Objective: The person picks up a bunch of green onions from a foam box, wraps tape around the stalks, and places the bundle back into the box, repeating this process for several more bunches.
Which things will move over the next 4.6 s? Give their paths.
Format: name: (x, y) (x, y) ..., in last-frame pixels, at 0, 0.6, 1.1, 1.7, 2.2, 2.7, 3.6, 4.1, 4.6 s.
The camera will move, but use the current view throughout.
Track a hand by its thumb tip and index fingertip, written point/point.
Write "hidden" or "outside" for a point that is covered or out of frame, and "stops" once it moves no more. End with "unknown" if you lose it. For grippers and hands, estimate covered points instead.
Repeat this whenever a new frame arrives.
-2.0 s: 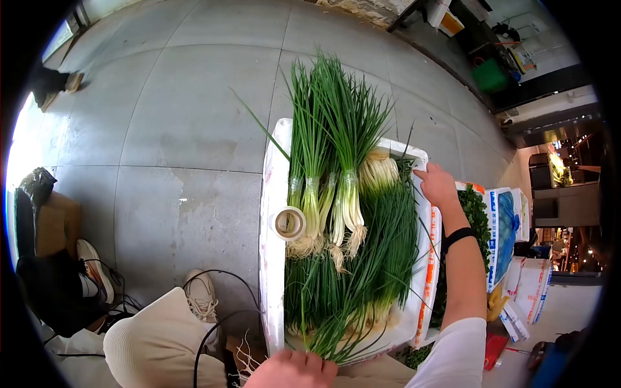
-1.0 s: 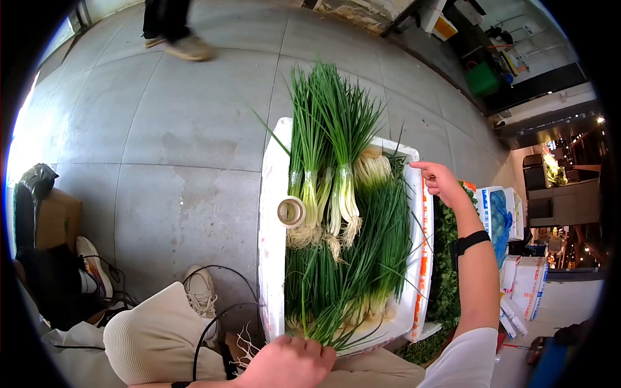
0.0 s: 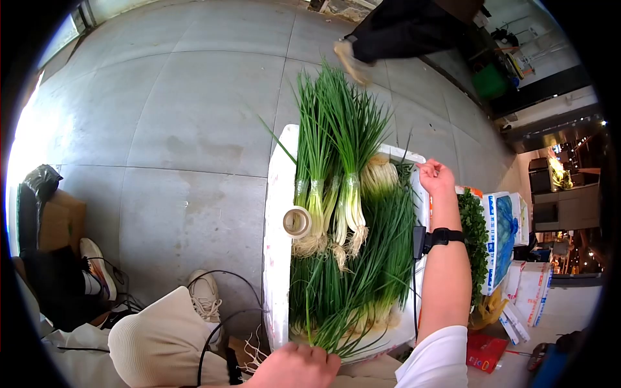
bunch of green onions: (322, 345) (324, 350) (334, 371) (353, 380) (384, 387) (426, 361) (419, 367) (412, 357) (409, 373)
left hand: (320, 371)/(315, 368) (312, 375)/(311, 372) (315, 386)/(316, 386) (335, 386)/(335, 372) outside/(399, 378) (409, 334)/(417, 301) (404, 386)/(419, 337) (394, 352)/(407, 335) outside/(408, 350)
right hand: (432, 161)/(431, 155) (460, 185)/(450, 181) (475, 276)/(461, 264) (361, 381)/(406, 327) (363, 378)/(365, 356) (437, 353)/(425, 348) (448, 364)/(425, 354) (450, 371)/(449, 341) (447, 372)/(433, 361)

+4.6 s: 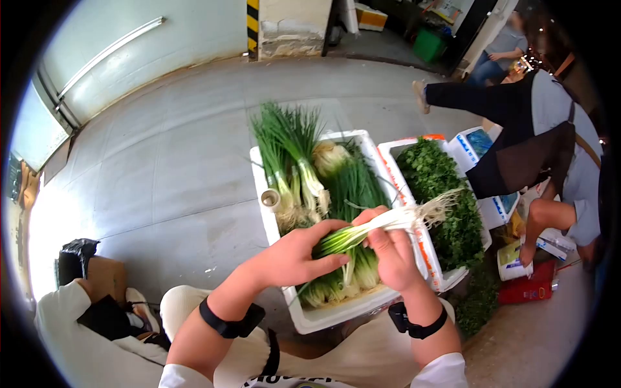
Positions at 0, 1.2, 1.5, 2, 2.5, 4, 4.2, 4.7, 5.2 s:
bunch of green onions: (342, 239) (287, 227) (226, 185) (211, 184) (212, 192) (257, 231) (257, 230) (271, 248) (274, 244)
roll of clear tape: (270, 198) (270, 198) (270, 198) (270, 198) (268, 202) (303, 257) (305, 253) (311, 252) (312, 252)
left hand: (344, 260)/(342, 229) (279, 237)/(279, 220) (233, 192)/(224, 175) (207, 191)/(207, 176) (225, 195)/(211, 180) (288, 248)/(290, 238) (286, 246)/(289, 235) (300, 259)/(297, 250) (302, 256)/(299, 249)
right hand: (370, 226)/(355, 222) (330, 233)/(337, 228) (330, 207)/(334, 209) (280, 197)/(278, 183) (266, 208)/(272, 198) (301, 278)/(302, 259) (301, 278)/(304, 260) (300, 272)/(313, 259) (306, 270)/(316, 259)

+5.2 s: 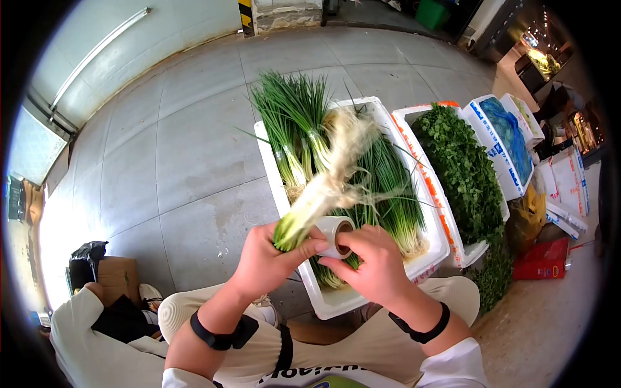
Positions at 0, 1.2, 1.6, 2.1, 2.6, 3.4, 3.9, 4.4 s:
bunch of green onions: (290, 231) (336, 107) (384, 111) (388, 114) (390, 99) (375, 148) (307, 252) (316, 256)
roll of clear tape: (334, 237) (370, 243) (411, 224) (401, 220) (399, 223) (414, 209) (361, 252) (349, 230)
left hand: (324, 242)/(319, 234) (355, 120)/(355, 118) (393, 120)/(389, 120) (397, 119)/(394, 120) (400, 105)/(398, 110) (409, 173)/(394, 171) (347, 259)/(334, 243) (328, 257)/(333, 240)
right hand: (327, 257)/(339, 245) (366, 259)/(374, 251) (407, 237)/(413, 228) (400, 232)/(408, 229) (398, 238)/(404, 230) (412, 230)/(413, 211) (351, 272)/(363, 252) (346, 262)/(353, 248)

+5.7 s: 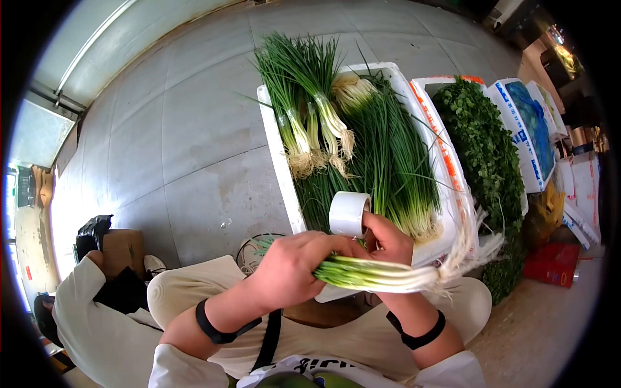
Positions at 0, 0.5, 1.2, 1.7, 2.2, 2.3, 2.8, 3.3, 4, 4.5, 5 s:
bunch of green onions: (335, 270) (344, 290) (323, 273) (330, 286) (341, 302) (341, 302) (345, 304) (340, 304) (308, 233) (321, 233) (309, 220)
roll of clear tape: (349, 213) (352, 213) (343, 219) (344, 219) (349, 218) (351, 217) (360, 213) (371, 202) (375, 194) (377, 195) (353, 210)
left hand: (326, 265)/(345, 246) (336, 286)/(352, 271) (336, 259)/(342, 243) (330, 271)/(343, 257) (337, 286)/(353, 275) (335, 290)/(353, 279) (322, 284)/(360, 267) (332, 291)/(353, 278) (340, 250)/(335, 253) (346, 256)/(333, 242) (335, 292)/(308, 207)
right hand: (342, 237)/(351, 212) (337, 238)/(345, 221) (336, 240)/(338, 215) (333, 242)/(337, 210) (332, 246)/(338, 214) (334, 242)/(342, 207) (343, 238)/(349, 204) (350, 239)/(362, 194) (346, 226)/(372, 181) (349, 226)/(373, 182) (331, 247)/(353, 196)

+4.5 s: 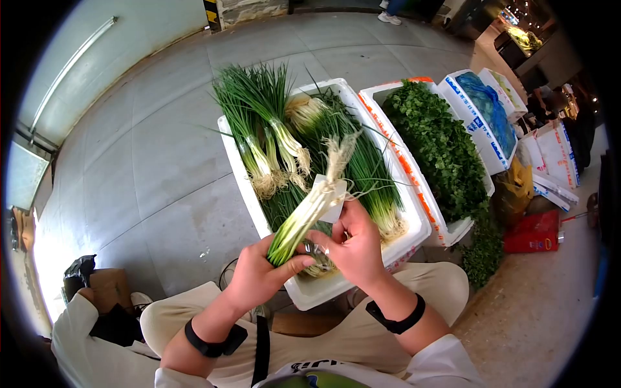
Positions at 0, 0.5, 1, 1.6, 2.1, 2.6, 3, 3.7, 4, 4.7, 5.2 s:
bunch of green onions: (286, 242) (272, 231) (292, 244) (304, 245) (306, 242) (316, 234) (320, 230) (291, 232) (288, 241) (297, 261) (291, 259)
roll of clear tape: (330, 201) (310, 217) (298, 219) (298, 223) (294, 223) (295, 220) (296, 216) (288, 216) (291, 212) (304, 210) (307, 211)
left hand: (311, 258)/(299, 248) (305, 289)/(271, 220) (312, 299)/(274, 229) (295, 250)/(280, 240) (285, 244)/(274, 246) (288, 241)/(279, 235) (302, 252)/(289, 239) (283, 243)/(273, 230) (284, 247)/(278, 236) (291, 269)/(290, 251) (289, 268)/(286, 251)
right hand: (309, 232)/(324, 190) (297, 252)/(309, 205) (288, 264)/(292, 232) (288, 257)/(294, 228) (292, 256)/(289, 235) (300, 228)/(294, 223) (299, 225)/(297, 221) (285, 257)/(293, 220) (286, 266)/(294, 216) (291, 292)/(295, 206) (292, 277)/(297, 211)

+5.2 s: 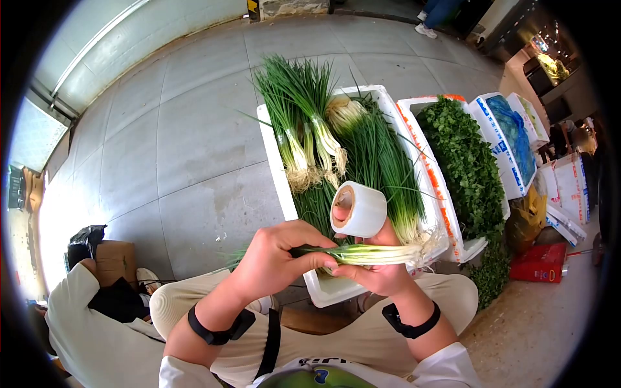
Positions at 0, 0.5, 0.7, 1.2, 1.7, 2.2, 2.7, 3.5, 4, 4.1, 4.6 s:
bunch of green onions: (335, 254) (330, 260) (329, 262) (329, 257) (340, 226) (335, 226) (333, 232) (331, 222) (337, 219) (337, 219) (320, 232)
roll of clear tape: (358, 210) (353, 221) (348, 225) (340, 224) (361, 198) (355, 198) (343, 211) (343, 207) (339, 208) (336, 208) (329, 218)
left hand: (331, 263)/(329, 246) (326, 266)/(323, 250) (325, 267)/(322, 254) (327, 254)/(305, 241) (336, 249)/(334, 224) (325, 232)/(326, 219) (327, 238)/(330, 226) (329, 238)/(326, 206) (332, 240)/(331, 211) (332, 242)/(328, 210) (316, 242)/(355, 221)
right hand: (333, 272)/(348, 208) (325, 273)/(336, 216) (323, 282)/(331, 222) (323, 267)/(327, 223) (343, 222)/(353, 193) (332, 240)/(344, 208) (337, 242)/(345, 222) (335, 229)/(344, 218) (332, 234)/(333, 221) (335, 237)/(330, 224) (338, 241)/(329, 241)

